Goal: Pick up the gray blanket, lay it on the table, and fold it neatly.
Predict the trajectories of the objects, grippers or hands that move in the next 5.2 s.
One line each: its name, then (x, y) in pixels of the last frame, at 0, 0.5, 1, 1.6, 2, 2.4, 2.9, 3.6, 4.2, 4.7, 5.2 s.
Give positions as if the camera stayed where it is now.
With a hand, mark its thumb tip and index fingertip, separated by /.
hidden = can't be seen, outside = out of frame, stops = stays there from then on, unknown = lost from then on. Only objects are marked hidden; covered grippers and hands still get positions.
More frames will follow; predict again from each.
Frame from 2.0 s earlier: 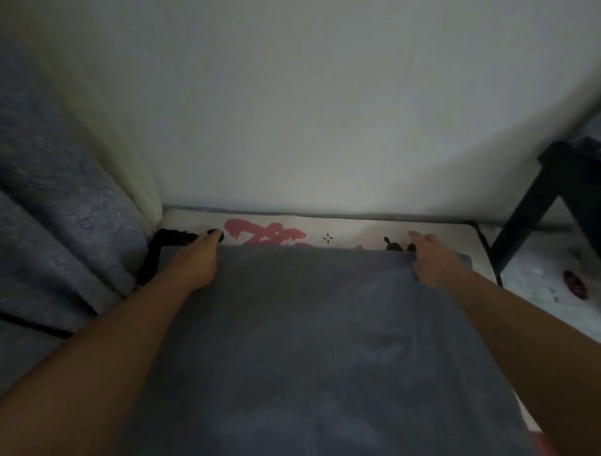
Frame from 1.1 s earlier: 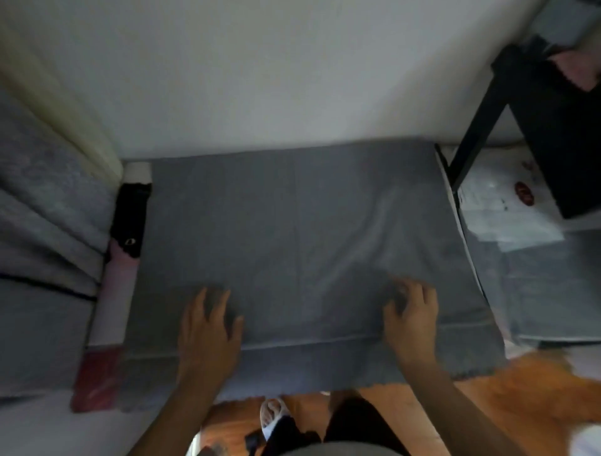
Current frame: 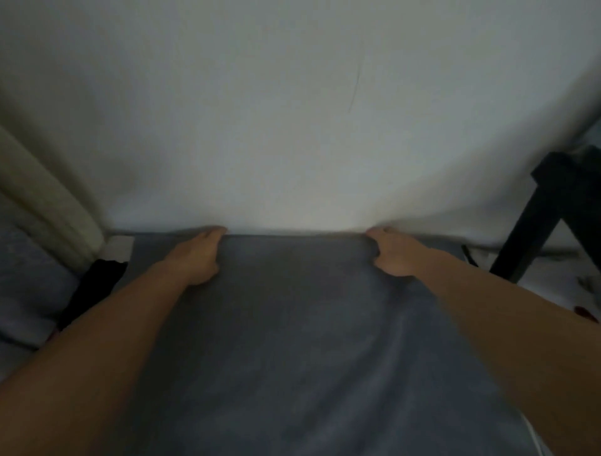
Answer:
gray fringed blanket: (305, 343) (304, 350) (282, 378) (281, 384) (279, 401) (276, 401) (276, 415) (272, 429) (273, 433) (284, 409) (285, 368)
left hand: (213, 265)/(221, 228) (188, 255)/(181, 247) (196, 370)/(180, 340) (102, 422)/(114, 409) (44, 454)/(61, 421) outside outside outside outside/(242, 417) (304, 404)/(293, 364) (279, 301)/(272, 272)
right hand: (378, 258)/(368, 233) (402, 246)/(410, 242) (412, 388)/(424, 359) (488, 445)/(483, 443) outside outside outside outside outside/(301, 401) (377, 346)/(387, 315) (284, 309)/(289, 281)

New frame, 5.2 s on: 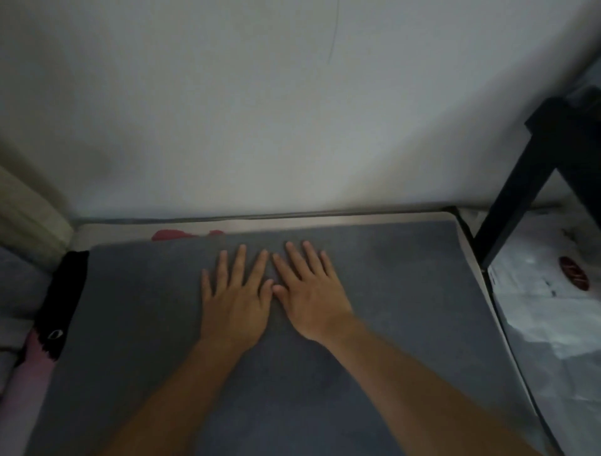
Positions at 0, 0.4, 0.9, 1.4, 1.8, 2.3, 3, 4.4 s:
gray fringed blanket: (282, 343) (274, 375) (274, 399) (282, 378) (288, 352) (288, 379) outside outside
left hand: (269, 277)/(260, 248) (264, 273)/(250, 246) (297, 298)/(284, 262) (125, 297)/(104, 277) (164, 272)/(179, 232) (98, 292)/(83, 291) outside outside
right hand: (275, 285)/(279, 257) (345, 331)/(358, 301) (404, 403)/(413, 367) (322, 301)/(330, 271) (344, 248)/(347, 218) (433, 247)/(437, 244) outside outside

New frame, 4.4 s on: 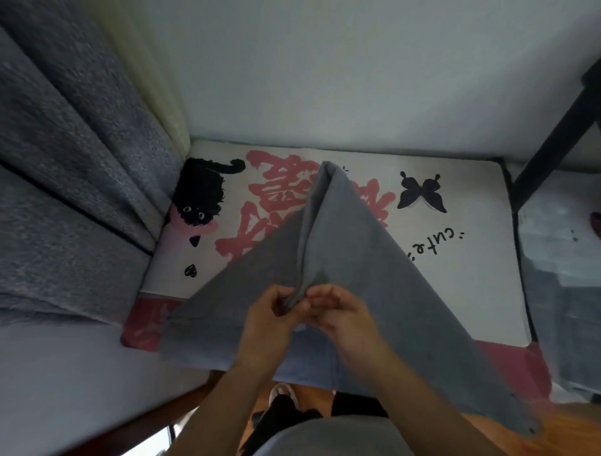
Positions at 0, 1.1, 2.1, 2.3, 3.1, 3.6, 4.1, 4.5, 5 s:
gray fringed blanket: (338, 282) (329, 397) hidden hidden hidden hidden (354, 281) (351, 265) (351, 268)
left hand: (305, 304)/(301, 300) (163, 438)/outside unknown
right hand: (315, 317)/(306, 299) (450, 186)/(445, 151) unknown

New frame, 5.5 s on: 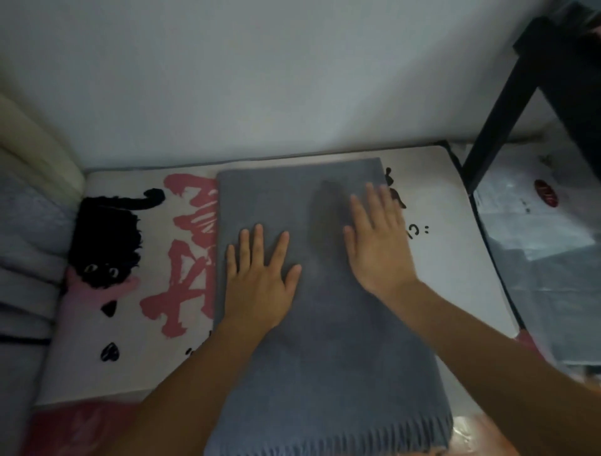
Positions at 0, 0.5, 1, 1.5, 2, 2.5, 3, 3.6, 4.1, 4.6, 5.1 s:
gray fringed blanket: (317, 296) (311, 295) (321, 305) (316, 285) (319, 274) (333, 321) (337, 353) (335, 347) (326, 333) (327, 334) (327, 341)
left hand: (296, 266)/(281, 233) (329, 376)/(313, 332) (245, 375)/(218, 325) (247, 201)/(213, 180) (240, 168)/(237, 168) (225, 229)/(218, 214) (238, 371)/(237, 357) (244, 397)/(243, 372) (330, 307)/(309, 267) (332, 311)/(304, 273) (292, 325)/(275, 291)
right hand: (350, 227)/(360, 199) (341, 312)/(345, 280) (418, 327)/(423, 294) (372, 193)/(391, 183) (369, 159)/(377, 151) (443, 196)/(435, 172) (437, 339)/(432, 330) (436, 364)/(424, 362) (349, 268)/(365, 234) (344, 311)/(351, 272) (379, 337)/(381, 295)

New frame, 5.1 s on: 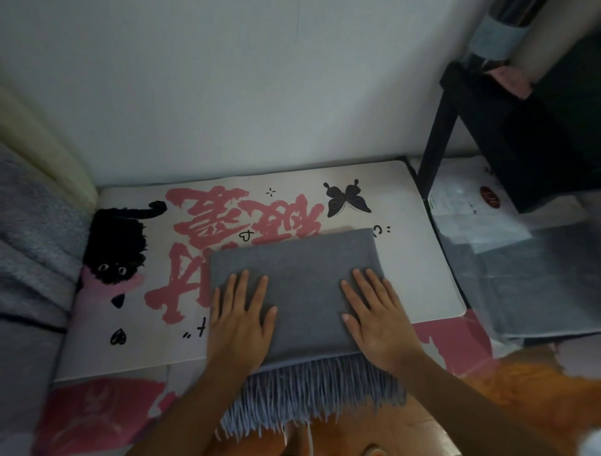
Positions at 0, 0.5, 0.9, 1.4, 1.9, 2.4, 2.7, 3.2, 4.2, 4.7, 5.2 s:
gray fringed blanket: (302, 320) (306, 318) (303, 328) (466, 418) outside hidden hidden hidden (415, 245) (342, 281) (342, 286)
left hand: (272, 306)/(259, 281) (246, 268)/(234, 256) (224, 282)/(215, 272) (347, 335)/(368, 311) unknown
right hand: (345, 314)/(347, 281) (343, 250)/(349, 230) (364, 257)/(373, 245) (552, 347)/outside unknown

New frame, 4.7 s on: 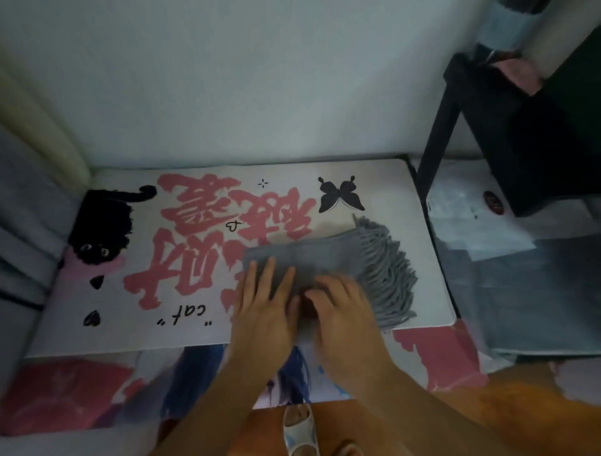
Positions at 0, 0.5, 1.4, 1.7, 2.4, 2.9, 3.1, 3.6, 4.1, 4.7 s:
gray fringed blanket: (324, 277) (326, 284) hidden hidden outside outside outside outside outside outside
left hand: (294, 299)/(287, 270) (281, 281)/(258, 253) unknown
right hand: (317, 316)/(308, 290) (350, 259)/(363, 236) unknown

